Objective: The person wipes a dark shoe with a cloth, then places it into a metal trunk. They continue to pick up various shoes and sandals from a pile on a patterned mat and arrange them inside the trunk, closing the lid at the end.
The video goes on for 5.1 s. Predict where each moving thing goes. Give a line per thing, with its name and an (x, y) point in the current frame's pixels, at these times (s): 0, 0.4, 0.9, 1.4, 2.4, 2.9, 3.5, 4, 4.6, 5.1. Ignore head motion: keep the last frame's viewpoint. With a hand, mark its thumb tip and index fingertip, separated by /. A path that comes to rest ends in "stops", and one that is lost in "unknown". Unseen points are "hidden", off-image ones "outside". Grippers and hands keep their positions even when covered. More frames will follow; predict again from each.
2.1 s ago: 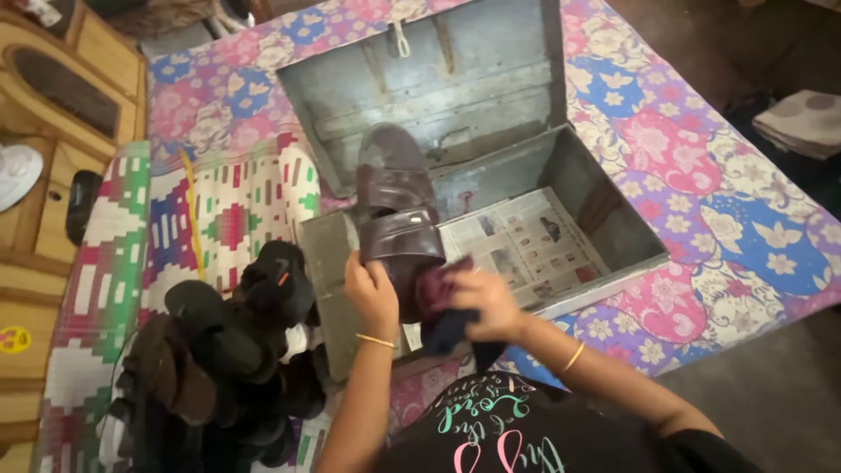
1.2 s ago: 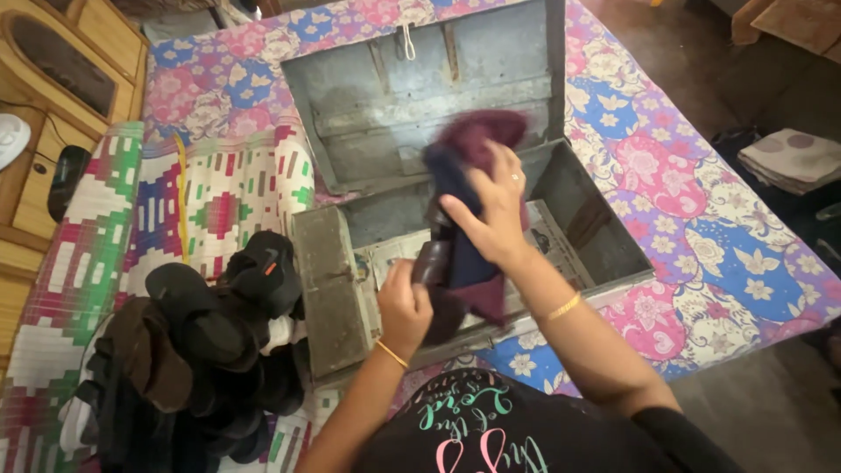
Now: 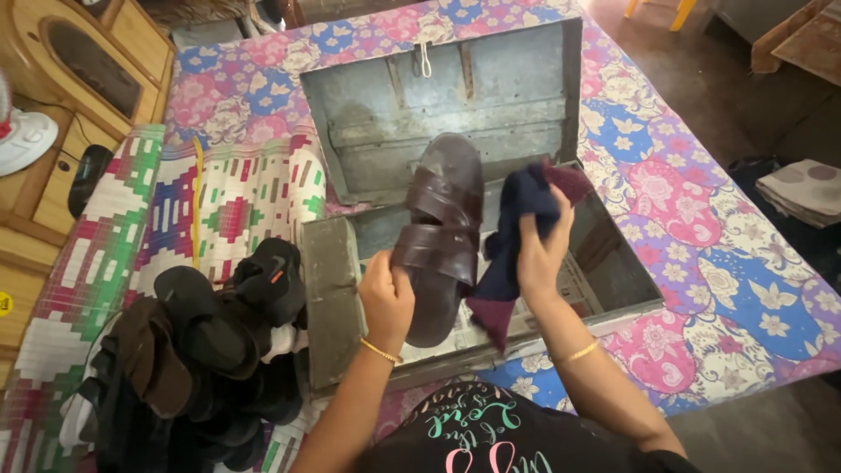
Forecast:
dark brown two-strap slide sandal: (440, 236) (400, 207) (416, 223) (392, 215) (381, 224) (376, 231) (416, 279) (414, 265) (416, 290) (337, 317)
maroon and navy cloth: (522, 243) (427, 255) (463, 247) (438, 283) (448, 329) (410, 317) (432, 242) (478, 237) (491, 254) (428, 335)
left hand: (397, 266)/(398, 252) (370, 247)/(370, 236) (362, 238)/(406, 217) (373, 218)/(403, 206) (355, 219)/(385, 200) (342, 236)/(407, 216) (409, 285)/(432, 253) (387, 263)/(438, 254) (372, 276)/(410, 268) (339, 290)/(377, 269)
right hand: (526, 213)/(547, 188) (420, 307)/(421, 271) (457, 250)/(461, 225) (447, 306)/(427, 262) (470, 348)/(437, 322) (430, 355)/(401, 317) (423, 276)/(419, 222) (479, 261)/(469, 222) (504, 236)/(497, 219) (419, 359)/(421, 340)

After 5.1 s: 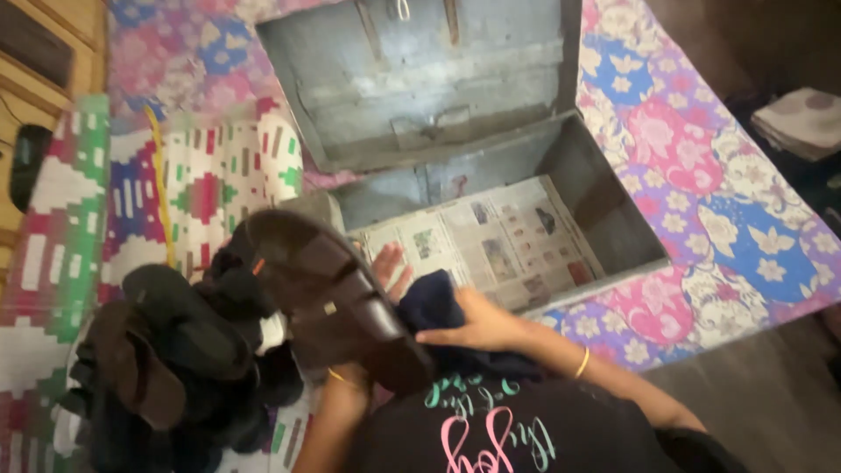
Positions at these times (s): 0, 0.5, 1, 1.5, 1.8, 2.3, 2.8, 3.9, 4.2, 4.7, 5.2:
dark brown two-strap slide sandal: (335, 300) (365, 234) (411, 237) (446, 241) (392, 262) (377, 273) (371, 272) (446, 188) (386, 229) (411, 256) (401, 259)
maroon and navy cloth: (434, 315) (397, 294) (604, 194) (675, 223) stops
dark brown cross-strap slide sandal: (134, 361) (134, 361) (134, 361) (134, 361) (134, 361) (106, 348) (113, 338) (306, 249) (328, 242) (394, 281) (392, 258)
left hand: (335, 270)/(374, 245) (327, 251)/(364, 219) (367, 222)/(440, 201) (406, 231)/(447, 219) (364, 259)/(388, 240) (178, 345)/(149, 352) (155, 341)/(104, 349) (363, 259)/(286, 261) (349, 271)/(337, 250) (390, 275)/(385, 256) (416, 287)/(386, 273)
right hand: (426, 340)/(425, 319) (412, 343)/(369, 299) (583, 223)/(566, 206) (510, 224)/(501, 212) (436, 287)/(418, 258) (415, 272)/(410, 263) (410, 270)/(406, 267) (473, 217)/(466, 204) (430, 248)/(422, 220) (431, 277)/(428, 263) (414, 276)/(414, 269)

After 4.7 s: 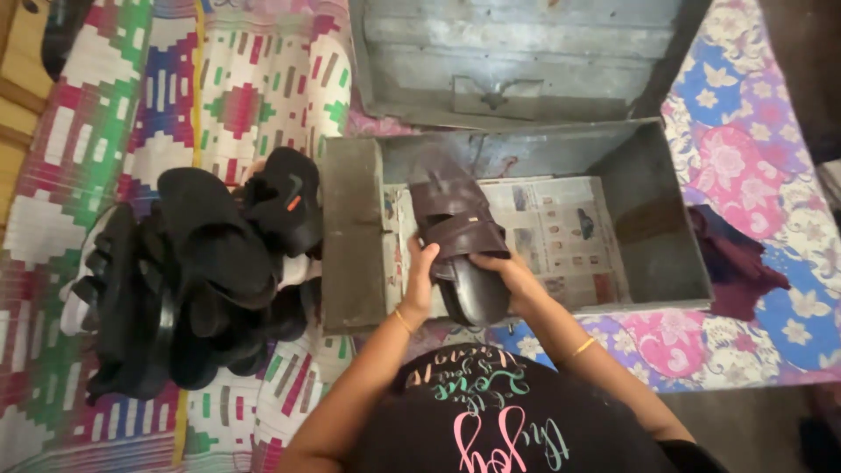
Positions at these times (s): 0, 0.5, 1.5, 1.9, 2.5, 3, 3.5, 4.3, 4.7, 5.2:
dark brown two-strap slide sandal: (460, 230) (439, 225) (404, 219) (401, 217) hidden hidden hidden hidden hidden hidden
dark brown cross-strap slide sandal: (444, 256) (433, 225) hidden hidden hidden hidden hidden hidden hidden hidden
black slip-on shoe: (217, 234) (217, 234) (217, 234) (217, 234) (214, 223) (252, 219) (308, 165) (286, 181) (227, 196) (175, 182)
brown perforated slip-on shoe: hidden hidden hidden hidden hidden hidden (253, 222) (171, 252) (185, 226) (260, 197)
left hand: (433, 244)/(429, 221) (449, 258)/(421, 236) (457, 235)/(431, 219) (455, 228)/(424, 208) (253, 250)/(217, 247) (196, 268)/(166, 278) (243, 230)/(207, 238) (156, 276)/(145, 262) (165, 246)/(161, 227) (228, 216)/(221, 208)
right hand: (474, 256)/(471, 240) (446, 244)/(446, 237) (418, 258)/(414, 228) (434, 220)/(431, 204) (292, 233)/(293, 208) (311, 215)/(322, 225) (375, 205)/(370, 207) (353, 211)/(356, 216) (271, 191)/(285, 198) (280, 203)/(288, 202)

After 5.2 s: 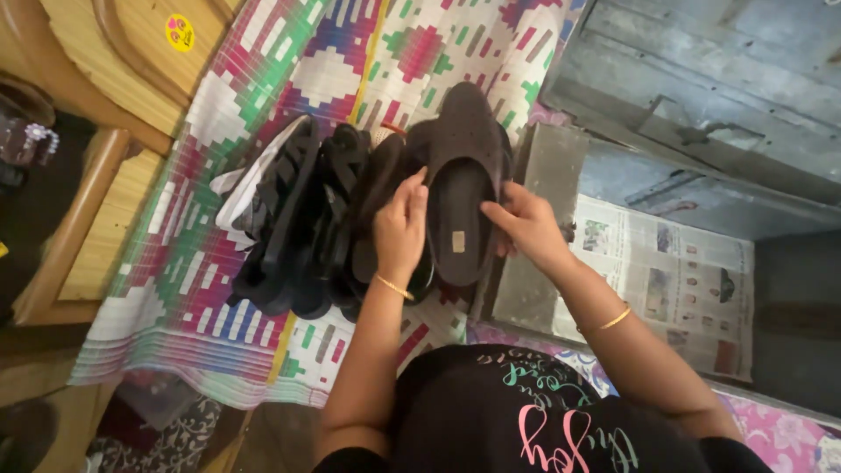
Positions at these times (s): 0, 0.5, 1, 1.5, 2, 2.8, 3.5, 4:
brown perforated slip-on shoe: (463, 184) (514, 213) (561, 230) (628, 250) (771, 349) (662, 313) (669, 290) (645, 274)
brown perforated slip-on shoe: (378, 184) (352, 160) (513, 194) (584, 262) (621, 259) (620, 202) (647, 202) (651, 223)
left hand: (420, 190)/(413, 179) (370, 175)/(354, 170) (497, 188)/(505, 169) (592, 278)/(602, 259) (592, 222)/(629, 241) (576, 208)/(635, 198) (588, 223)/(647, 216) (602, 243)/(589, 224)
right hand: (489, 201)/(489, 200) (541, 226)/(542, 233) (603, 238)/(578, 235) (645, 263)/(629, 245) (773, 304)/(781, 294) (672, 351)/(686, 323) (688, 320)/(723, 304) (647, 302)/(655, 272)

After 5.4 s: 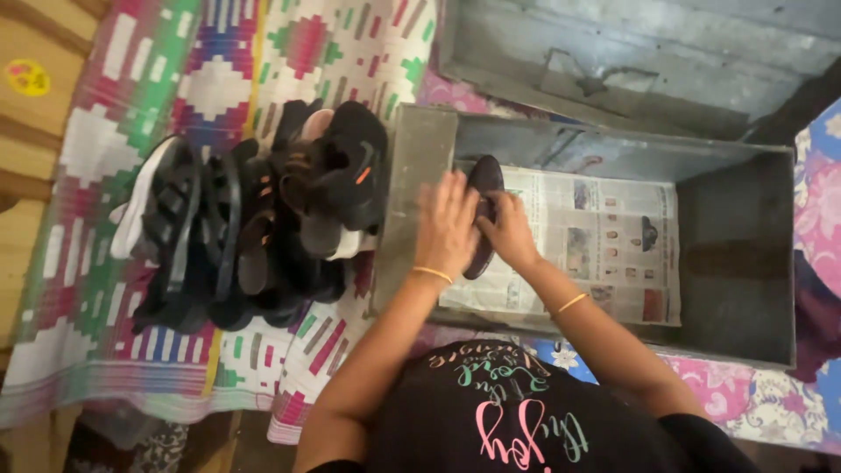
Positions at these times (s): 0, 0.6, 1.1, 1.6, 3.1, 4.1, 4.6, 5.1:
brown perforated slip-on shoe: (482, 217) (490, 206) (496, 197) stops
black sneaker with orange tag: (352, 164) (399, 140) (442, 181) (439, 179) (363, 189) stops
black sandal with copper straps: (310, 208) (310, 208) (310, 208) (333, 189) (435, 223) (539, 222) (519, 239) (487, 247)
black sandal with copper straps: (258, 236) (258, 236) (258, 236) (258, 236) (272, 203) (430, 290) (423, 288) (423, 290)
left hand: (470, 229)/(471, 190) (460, 206)/(457, 190) (468, 250)/(464, 217) (356, 178)/(328, 168) (282, 193)/(280, 183) (436, 278)/(409, 245) (440, 295)/(423, 246) (441, 292)/(422, 240)
right hand: (483, 220)/(488, 193) (460, 239)/(466, 178) (467, 257)/(451, 201) (462, 260)/(459, 238) (450, 229)/(465, 178) (552, 225)/(567, 202) (525, 240)/(537, 216) (524, 243)/(536, 223)

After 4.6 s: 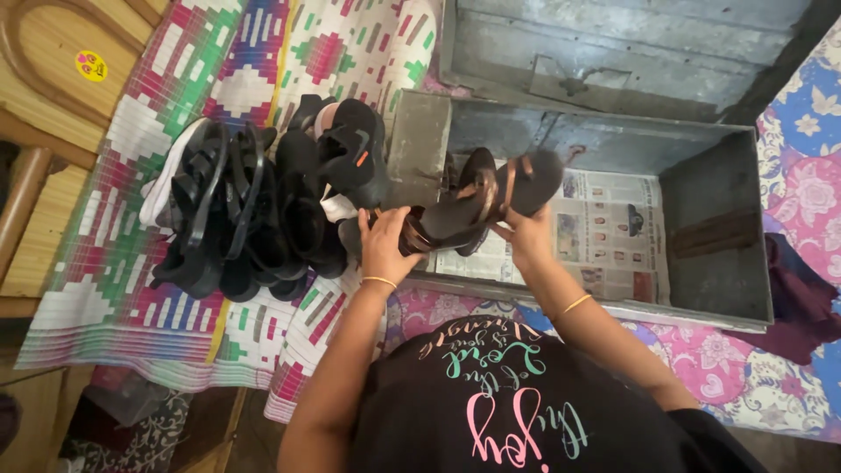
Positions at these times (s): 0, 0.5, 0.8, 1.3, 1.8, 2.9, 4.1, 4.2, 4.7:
black slip-on shoe: (302, 188) (302, 188) (302, 188) (302, 188) (302, 188) (302, 188) (302, 188) (298, 186) (278, 207)
black sandal with copper straps: (493, 197) (466, 212) (465, 212) (475, 240) (529, 209) (473, 202) (457, 201) stops
black sandal with copper straps: (405, 234) (404, 234) (405, 235) (409, 234) (476, 169) (462, 195) (452, 181) stops
left hand: (422, 258)/(407, 208) (423, 256)/(406, 200) (424, 258)/(408, 201) (432, 268)/(436, 217) (478, 200)/(500, 169) (475, 267)/(472, 227) (340, 256)/(316, 251) (324, 239)/(298, 235) (280, 213)/(244, 230)
right hand: (501, 210)/(512, 189) (501, 216)/(513, 202) (504, 180)/(511, 176) (481, 217)/(488, 200) (525, 232)/(526, 203) (483, 242)/(503, 218) (402, 247)/(392, 218) stops

